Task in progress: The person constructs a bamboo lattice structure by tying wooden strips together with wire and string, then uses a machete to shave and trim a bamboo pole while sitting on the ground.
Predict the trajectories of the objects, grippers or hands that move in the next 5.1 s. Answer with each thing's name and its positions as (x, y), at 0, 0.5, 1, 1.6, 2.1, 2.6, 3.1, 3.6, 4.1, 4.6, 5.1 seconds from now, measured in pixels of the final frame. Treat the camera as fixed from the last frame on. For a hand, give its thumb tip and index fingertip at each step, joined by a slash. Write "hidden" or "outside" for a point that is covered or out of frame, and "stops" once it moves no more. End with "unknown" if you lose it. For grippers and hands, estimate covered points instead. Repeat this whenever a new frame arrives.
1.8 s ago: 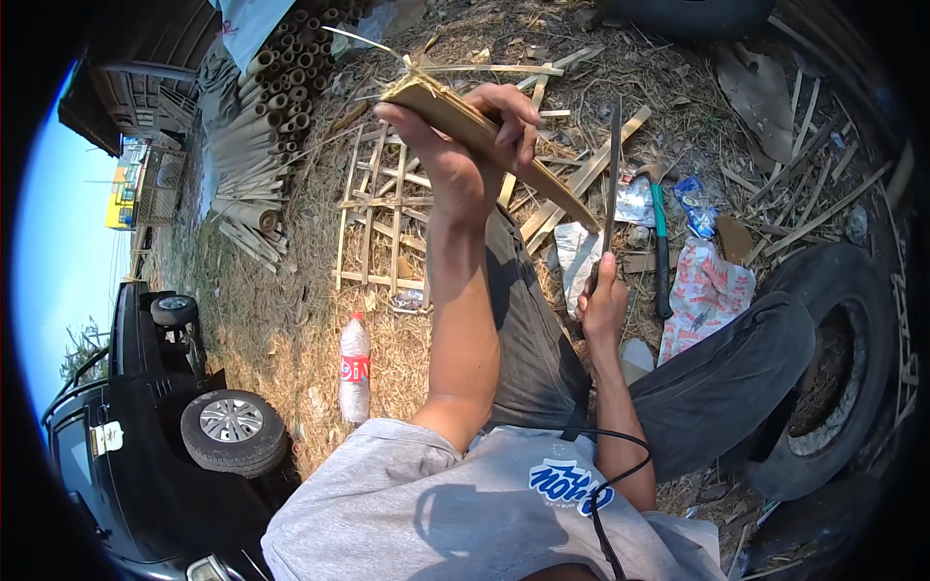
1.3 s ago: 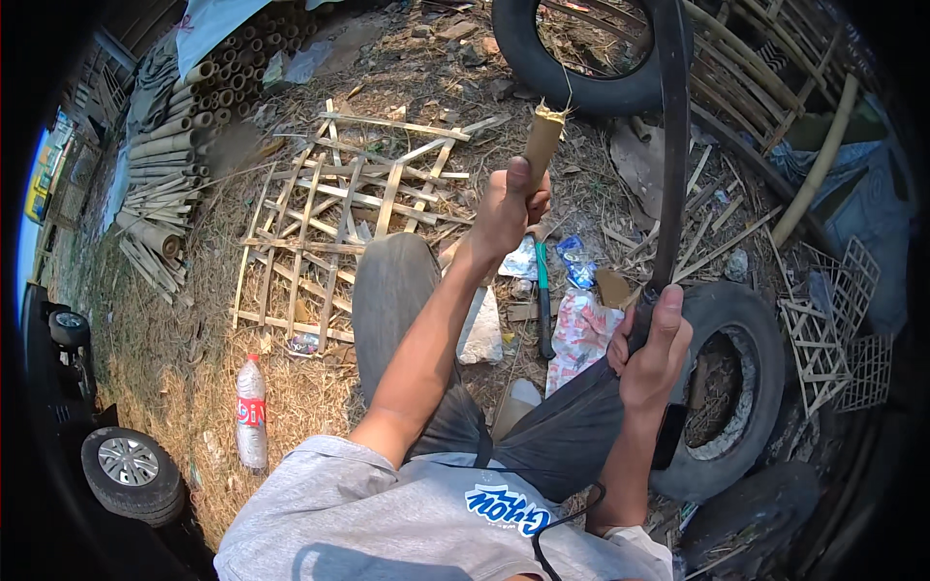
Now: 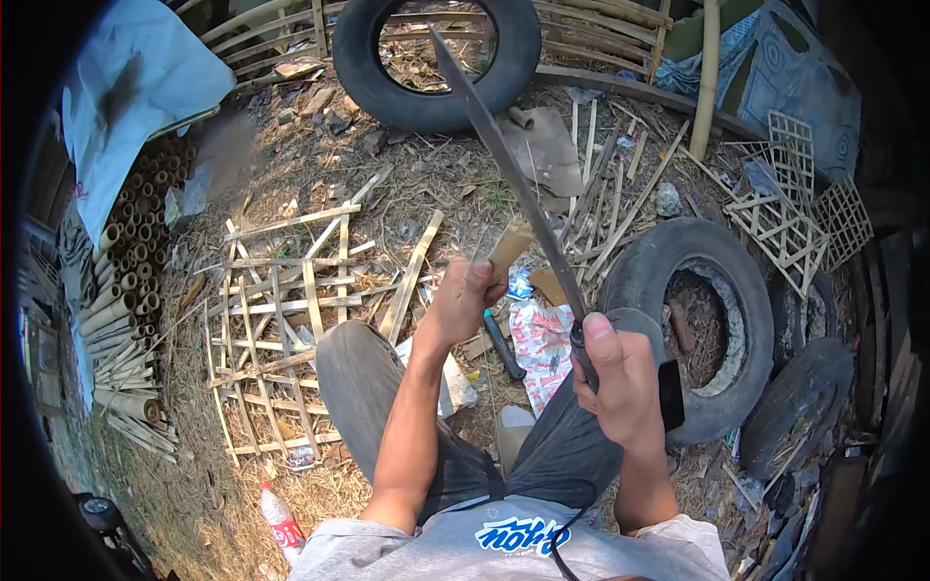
flat bamboo strip: (500, 257) (486, 274) (484, 288) (483, 283) (483, 283) (478, 264) (470, 271) (486, 280) (489, 277) (511, 292) (487, 293)
machete with black handle: (532, 211) (534, 265) (528, 292) (554, 211) (550, 207) (504, 234) (509, 231) (571, 153) (610, 157) (652, 196) (604, 196)
left hand: (478, 258)/(481, 297) (474, 276)/(484, 306) (466, 290)/(476, 313) (459, 293)/(469, 316) (459, 279)/(470, 313) (456, 273)/(470, 300) (446, 277)/(464, 302) (456, 272)/(478, 313) (468, 266)/(497, 287) (518, 243)/(513, 252) (496, 238)/(496, 223)
right hand: (605, 314)/(587, 382) (571, 343)/(566, 384) (556, 347)/(551, 389) (583, 369)/(560, 420) (588, 363)/(565, 423) (559, 336)/(550, 390) (561, 323)/(544, 378) (531, 250)/(523, 261) (535, 243)/(535, 260) (538, 264)/(530, 296) (589, 269)/(544, 307)

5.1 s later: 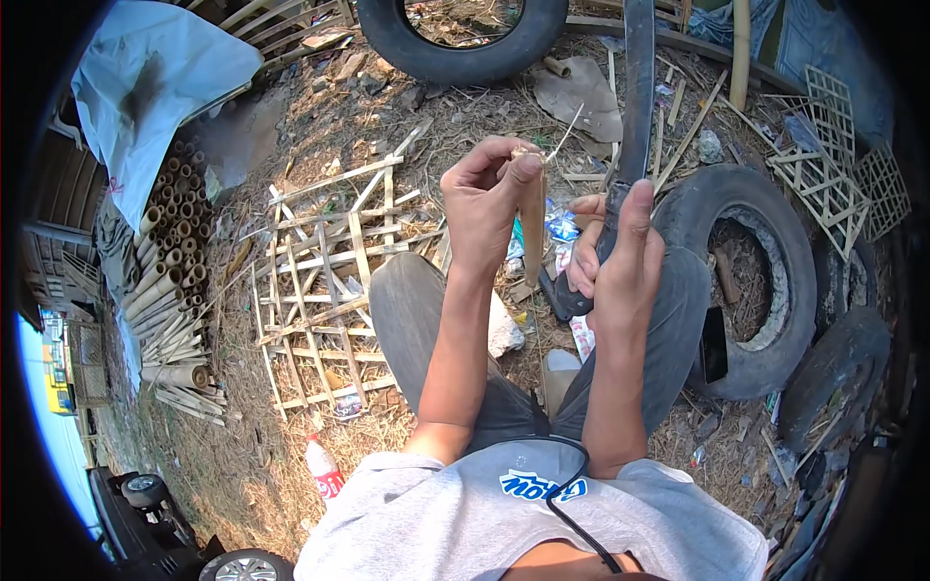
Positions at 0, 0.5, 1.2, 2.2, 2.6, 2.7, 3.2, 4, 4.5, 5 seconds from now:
flat bamboo strip: (532, 215) (528, 219) (516, 226) (523, 228) (524, 226) (521, 228) (528, 224) (521, 230) (511, 233) (504, 237)
machete with black handle: (636, 116) (599, 164) (544, 195) (551, 201) (542, 210) (549, 207) (560, 199) (540, 222) (528, 239) (518, 248)
left hand: (539, 161)/(538, 150) (524, 184)/(521, 164) (505, 198)/(501, 176) (503, 201)/(499, 183) (508, 196)/(504, 176) (503, 196)/(498, 176) (511, 197)/(505, 171) (498, 198)/(494, 176) (484, 205)/(478, 182) (465, 210)/(464, 191)
right hand: (628, 185)/(588, 226) (642, 253)/(599, 311) (593, 270)/(567, 336) (595, 266)/(570, 328) (567, 272)/(568, 315) (569, 267)/(574, 305) (610, 267)/(582, 332) (584, 282)/(569, 355) (564, 296)/(558, 356) (549, 303)/(543, 354)

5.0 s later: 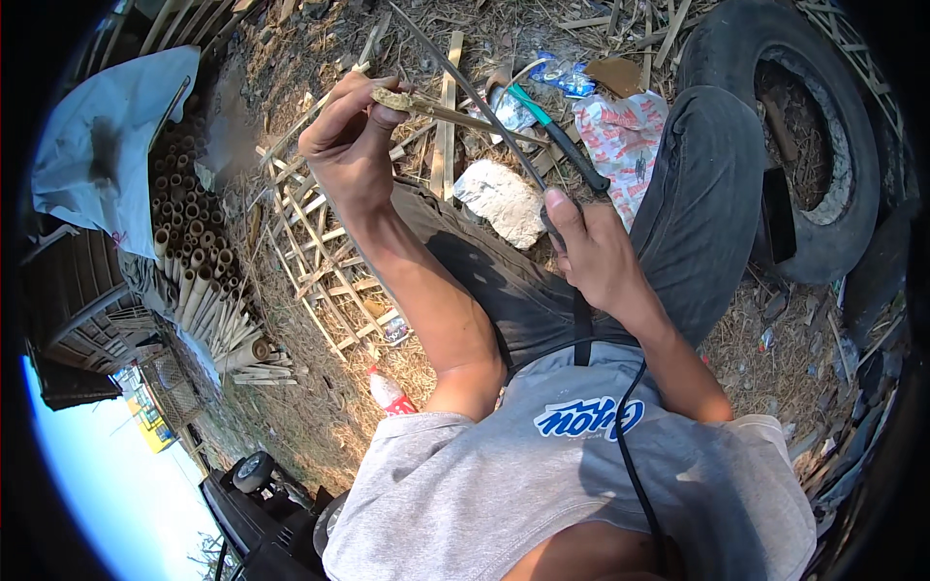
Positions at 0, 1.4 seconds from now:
flat bamboo strip: (462, 119) (436, 121)
machete with black handle: (497, 125) (511, 144)
left hand: (397, 105)/(386, 84) (337, 114)/(334, 94)
right hand: (553, 187)/(566, 249) (523, 184)/(530, 230)

